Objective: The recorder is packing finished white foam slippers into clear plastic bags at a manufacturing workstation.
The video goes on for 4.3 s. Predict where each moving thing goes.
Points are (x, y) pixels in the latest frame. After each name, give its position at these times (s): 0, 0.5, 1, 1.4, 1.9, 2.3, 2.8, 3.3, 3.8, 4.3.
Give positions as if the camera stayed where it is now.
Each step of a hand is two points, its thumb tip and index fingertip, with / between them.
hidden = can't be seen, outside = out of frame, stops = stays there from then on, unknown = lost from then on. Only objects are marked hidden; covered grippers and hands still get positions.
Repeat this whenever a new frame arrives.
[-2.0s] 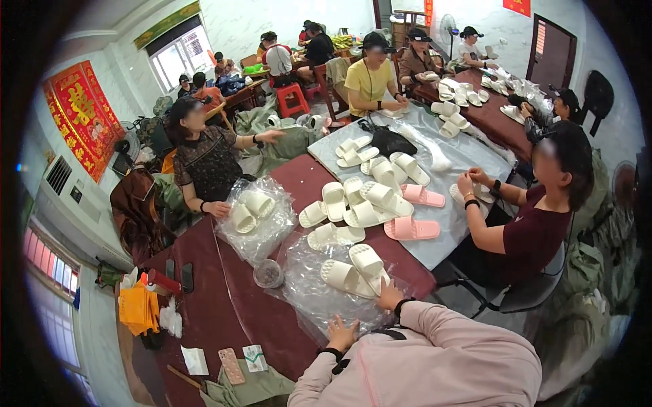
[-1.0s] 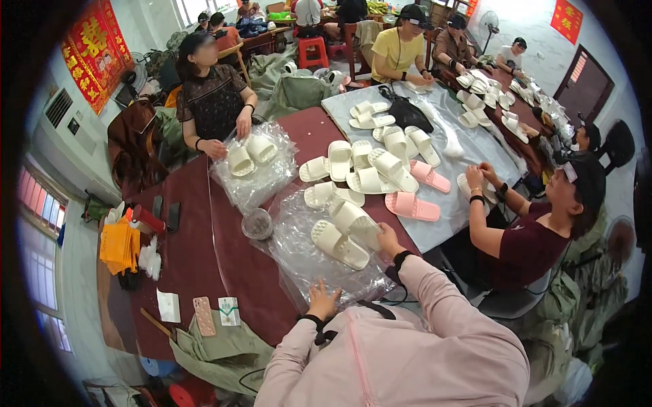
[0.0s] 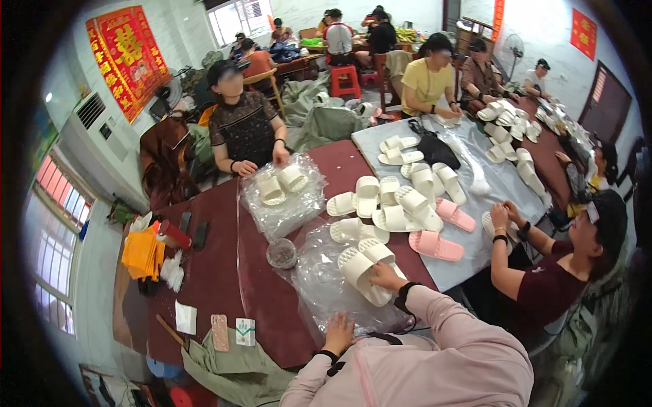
white foam slipper: (364, 277) (376, 340) (372, 348) (368, 339) (374, 318) (367, 301) (367, 261) (373, 259) (371, 292) (328, 290)
white foam slipper: (383, 260) (377, 322) (374, 330) (373, 316) (390, 293) (390, 285) (395, 258) (402, 261) (389, 283) (340, 277)
clear plastic bag: (336, 283) (336, 283) (336, 283) (348, 286) (356, 287) (367, 291) (381, 284) (384, 280) (371, 302) (328, 306)
left hand: (358, 337)/(354, 320) (354, 330)/(355, 313) (348, 320)/(349, 303) (335, 310)/(341, 295) (348, 301)/(350, 288) (362, 304)/(368, 290) (374, 316)/(385, 306) (351, 314)/(353, 287) (355, 302)/(358, 279) (312, 291)/(319, 275)
right hand: (370, 282)/(372, 271) (385, 331)/(380, 328) (380, 338)/(378, 338) (373, 333)/(370, 328) (373, 315)/(378, 307) (368, 309)/(373, 300) (365, 288)/(375, 272) (367, 280)/(378, 267) (384, 290)/(388, 270) (346, 305)/(341, 285)

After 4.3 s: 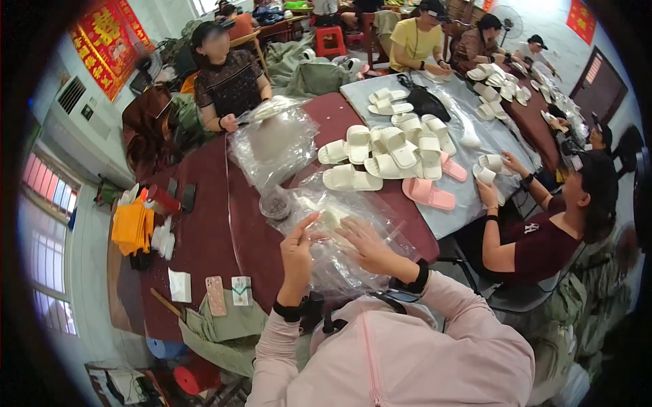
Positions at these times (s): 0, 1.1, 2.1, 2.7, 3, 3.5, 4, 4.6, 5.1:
white foam slipper: (328, 228) (277, 307) (284, 312) (269, 330) (263, 339) (259, 344) (261, 358) (243, 360) hidden
white foam slipper: (337, 219) (272, 296) (277, 301) (263, 320) (258, 330) (254, 335) (258, 349) (243, 352) hidden
clear plastic bag: (334, 236) (289, 285) (297, 289) (287, 311) (280, 322) (275, 326) (271, 343) (248, 352) hidden
large green woven sack: (224, 336) (224, 336) (244, 347) (238, 341) (241, 341) (233, 344) (244, 347) (239, 344) (245, 335)
left hand: (310, 234)/(316, 216) (318, 303)/(318, 288) (286, 343)/(279, 340) (297, 335)/(289, 326) (294, 330)/(286, 323) (316, 344)/(307, 334) (320, 372)/(320, 370) (316, 370)/(313, 371) (308, 363)/(311, 362)
right hand: (345, 250)/(338, 228) (324, 276)/(310, 254) (305, 274)/(298, 277) (289, 302)/(288, 301) (277, 305)/(273, 312) (276, 328)/(270, 326) (276, 337)/(269, 333) (260, 348)/(251, 337) (291, 304)/(287, 292)

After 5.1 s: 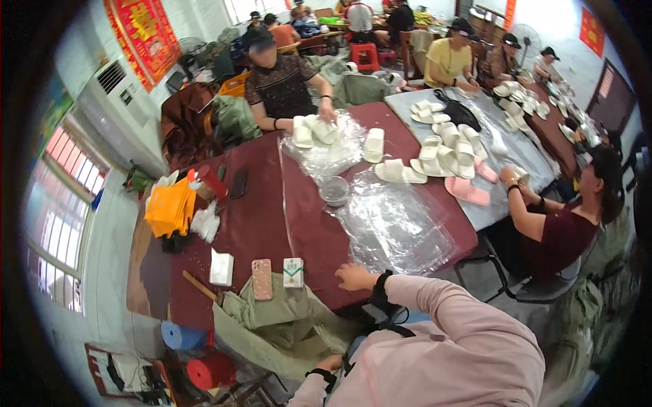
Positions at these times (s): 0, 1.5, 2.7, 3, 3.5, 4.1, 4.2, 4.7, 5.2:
white foam slipper: (465, 160) (465, 160) (465, 160) (465, 160) (465, 160) (465, 160) (460, 158) (454, 140) (446, 143)
white foam slipper: hidden (444, 160) (444, 160) (444, 160) (444, 160) (444, 160) (444, 160) (441, 158) (431, 188)
large green woven sack: (280, 328) (272, 308) stops
left hand: (344, 359)/(345, 359) (384, 273)/(390, 265) (391, 253)/(387, 239) (391, 266)/(384, 245) (382, 264)/(381, 247) (380, 269)/(378, 255) (380, 270)/(377, 255) (382, 271)/(378, 254) (385, 261)/(384, 248)
right hand: (340, 290)/(336, 279) (405, 252)/(402, 249) (388, 273)/(381, 265) (399, 273)/(391, 269) (438, 200)/(437, 194) (442, 169)/(451, 160) (441, 166)/(450, 157) (457, 154)/(452, 151) (459, 156)/(443, 154)

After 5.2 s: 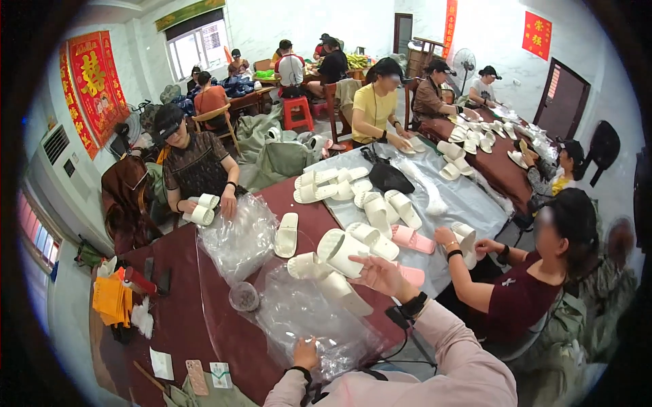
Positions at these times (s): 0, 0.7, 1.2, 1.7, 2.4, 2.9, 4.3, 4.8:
white foam slipper: (346, 254) (337, 295) (347, 294) (334, 297) (342, 290) (343, 283) (356, 320) (358, 317)
white foam slipper: (343, 292) (331, 315) (331, 315) (331, 315) (328, 316) (328, 304) (343, 347) (340, 341)
left hand: (316, 353)/(314, 339) (318, 346)/(319, 336) (317, 347)/(318, 336) (317, 351)/(317, 340) (315, 354)/(314, 341) (314, 349)/(314, 339) (325, 336)/(320, 323) (332, 334)/(330, 318)
right hand: (372, 257)/(352, 257) (345, 297)/(334, 293) (336, 298)/(332, 294) (333, 308)/(331, 305) (338, 325)/(332, 317) (334, 307)/(332, 298) (356, 349)/(352, 340) (350, 346)/(349, 337)

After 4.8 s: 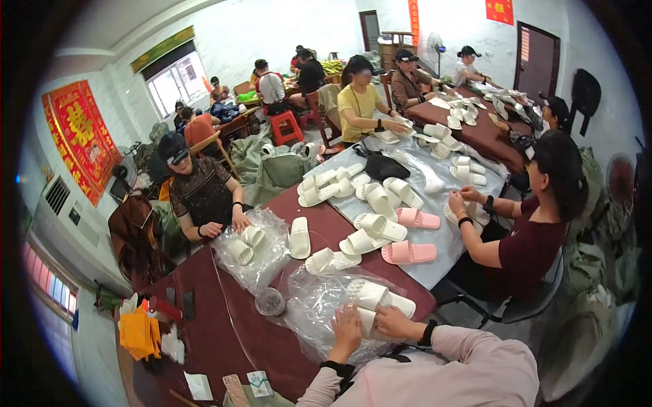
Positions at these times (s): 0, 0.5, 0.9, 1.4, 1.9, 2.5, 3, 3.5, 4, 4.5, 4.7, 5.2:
white foam slipper: (381, 298) (381, 281) (383, 275) (385, 283) (383, 296) (376, 289) (379, 290) (365, 282) (351, 302) (338, 294) (337, 300) (350, 300)
white foam slipper: (369, 324) (355, 295) (356, 284) (359, 291) (368, 300) (366, 296) (372, 296) (362, 288) (346, 311) (333, 301) (331, 306) (343, 305)
clear plastic bag: (334, 310) (351, 303) (364, 293) (375, 295) (375, 304) (376, 302) (377, 300) (361, 290) (340, 309) (328, 299) (322, 305) (328, 299)
left hand: (360, 321)/(355, 306) (386, 327)/(391, 310) (355, 321)/(342, 303) (358, 332)/(351, 313) (356, 322)/(348, 304) (357, 316)/(358, 304) (344, 318)/(342, 308) (351, 338)/(345, 328) (361, 335)/(351, 321) (338, 339)/(331, 331) (347, 332)/(339, 324) (293, 313)/(276, 304)
right hand: (379, 329)/(376, 320) (367, 317)/(366, 304) (359, 305)/(366, 290) (363, 303)/(369, 288) (371, 326)/(367, 313) (373, 329)/(372, 292) (386, 308)/(386, 304) (394, 286)/(391, 282) (384, 284)/(375, 278) (377, 282)/(366, 275) (371, 286)/(360, 280) (373, 304)/(367, 301)

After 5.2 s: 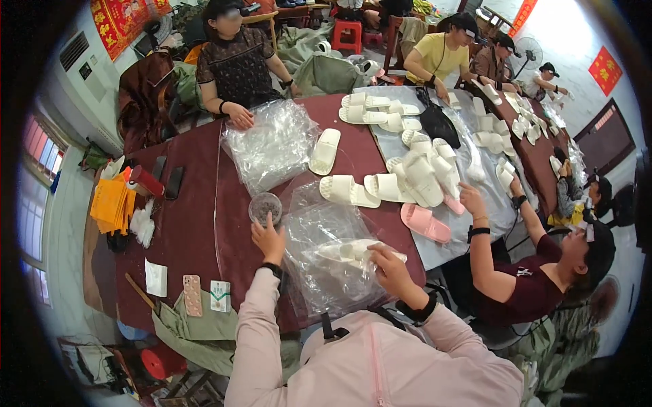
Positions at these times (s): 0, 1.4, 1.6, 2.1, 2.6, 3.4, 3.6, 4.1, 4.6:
white foam slipper: (359, 249) (351, 252) (375, 247) (388, 254) (343, 296) (278, 363) (249, 367) (220, 366) (207, 373)
white foam slipper: (354, 256) (347, 259) (370, 255) (382, 264) (344, 306) (283, 369) (253, 374) (224, 373) (211, 380)
clear plastic bag: (359, 256) (354, 260) (378, 255) (392, 260) (360, 300) (294, 362) (263, 368) (231, 369) (214, 374)
small round clear plastic tub: (266, 210) (285, 228) stops
large green woven sack: (202, 331) (202, 331) (202, 331) (202, 331) (202, 331) (214, 366) (207, 356) (197, 348) (189, 360)
left hand: (284, 230)/(270, 214) (292, 250)/(289, 226) (311, 275)/(306, 259) (322, 306)/(320, 289) (328, 319)/(322, 302) (273, 359)/(257, 355) (264, 348)/(249, 341) (278, 345)/(273, 340) (285, 381)/(283, 380)
right hand: (379, 265)/(376, 260) (380, 268)/(377, 261) (404, 261)/(404, 250) (420, 256)/(420, 245) (415, 292)/(407, 281) (310, 339)/(302, 340) (282, 349)/(277, 346) (247, 359)/(244, 356) (222, 359)/(219, 355)

